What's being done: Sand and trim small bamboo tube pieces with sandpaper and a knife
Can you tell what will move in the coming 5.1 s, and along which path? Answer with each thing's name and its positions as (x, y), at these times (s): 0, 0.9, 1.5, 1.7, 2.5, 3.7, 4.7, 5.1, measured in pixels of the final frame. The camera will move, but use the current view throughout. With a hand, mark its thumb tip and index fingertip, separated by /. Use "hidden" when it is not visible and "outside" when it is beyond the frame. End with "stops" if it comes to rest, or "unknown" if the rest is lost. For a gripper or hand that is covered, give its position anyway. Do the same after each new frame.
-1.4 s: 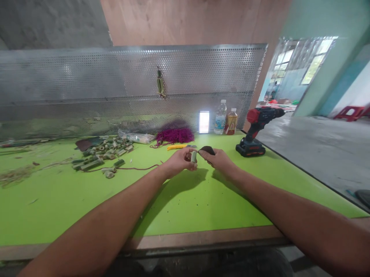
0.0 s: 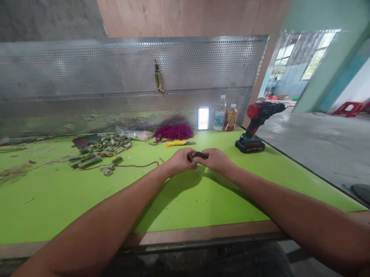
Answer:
dark folded sandpaper: (201, 155) (204, 147) (201, 152) (201, 153) (201, 153) (207, 144) (206, 147) (201, 153)
right hand: (195, 156)/(203, 161) (197, 150)/(203, 156) (195, 154)/(204, 159) (195, 155)/(203, 159) (195, 154)/(203, 159) (198, 149)/(204, 155) (196, 152)/(203, 157) (195, 153)/(203, 158)

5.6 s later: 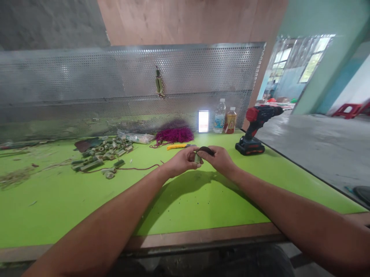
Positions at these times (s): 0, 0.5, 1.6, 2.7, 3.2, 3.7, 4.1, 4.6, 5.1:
left hand: (201, 166)/(204, 153) (201, 166)/(202, 154) (201, 162)/(202, 150) (201, 161)/(197, 158) (203, 161)/(198, 158) (205, 162)/(200, 159) (205, 162)/(200, 158) (204, 160)/(198, 156) (203, 157)/(201, 154)
right hand: (199, 152)/(204, 158) (196, 156)/(205, 161) (200, 148)/(208, 156) (199, 152)/(208, 159) (200, 150)/(209, 158) (201, 147)/(211, 156) (201, 148)/(212, 157) (201, 148)/(210, 157) (200, 151)/(207, 160)

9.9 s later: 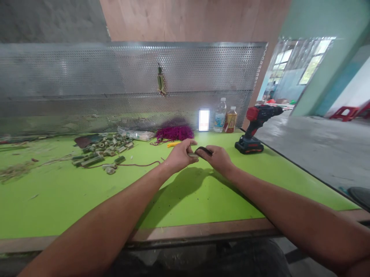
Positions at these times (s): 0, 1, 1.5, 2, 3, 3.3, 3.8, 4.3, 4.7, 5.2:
dark folded sandpaper: (203, 151) (208, 147) (211, 145) (211, 144) (206, 148) (206, 149) (208, 148) (210, 146) (213, 145) (208, 147)
left hand: (198, 159)/(197, 145) (203, 160)/(201, 140) (203, 160)/(200, 143) (203, 159)/(200, 145) (199, 156)/(199, 152) (200, 155)/(199, 154) (197, 152)/(197, 152) (199, 151)/(199, 154) (199, 156)/(201, 153) (198, 156)/(193, 153)
right hand: (198, 150)/(206, 158) (200, 147)/(208, 157) (202, 146)/(208, 155) (202, 145)/(210, 154) (199, 148)/(208, 156) (200, 148)/(208, 156) (202, 148)/(209, 156) (204, 145)/(208, 154) (205, 144)/(212, 154) (202, 147)/(209, 156)

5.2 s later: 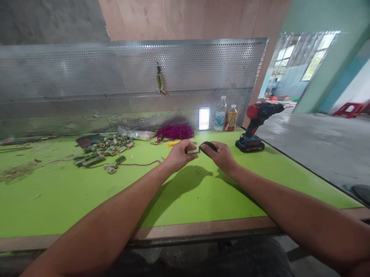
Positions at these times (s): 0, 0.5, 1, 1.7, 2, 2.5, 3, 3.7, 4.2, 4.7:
left hand: (198, 155)/(193, 152) (199, 155)/(192, 151) (199, 154)/(194, 145) (198, 155)/(195, 144) (199, 158)/(197, 146) (199, 158)/(197, 144) (199, 159)/(199, 143) (199, 159)/(197, 142) stops
right hand: (201, 145)/(209, 154) (200, 146)/(208, 155) (200, 146)/(211, 155) (198, 148)/(209, 156) (199, 147)/(209, 156) (198, 148)/(208, 157) (198, 148)/(207, 157) (197, 149)/(206, 157) (202, 143)/(211, 153) (196, 150)/(197, 154)

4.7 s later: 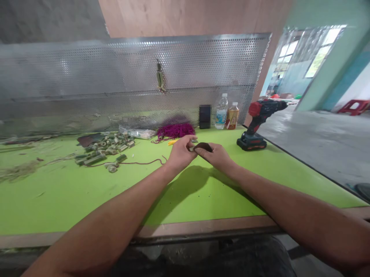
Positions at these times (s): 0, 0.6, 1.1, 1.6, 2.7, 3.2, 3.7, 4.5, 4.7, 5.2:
small bamboo tube piece: (193, 146) (193, 148) (192, 148) (189, 145) (183, 145) (189, 150) (191, 152) (188, 149) stops
left hand: (198, 151)/(197, 139) (197, 151)/(196, 140) (197, 150)/(195, 141) (193, 149)/(195, 143) (189, 145)/(188, 145) (193, 148)/(192, 148) stops
right hand: (197, 149)/(198, 153) (199, 145)/(204, 152) (199, 146)/(204, 152) (201, 147)/(203, 151) (203, 124)/(208, 125) unknown

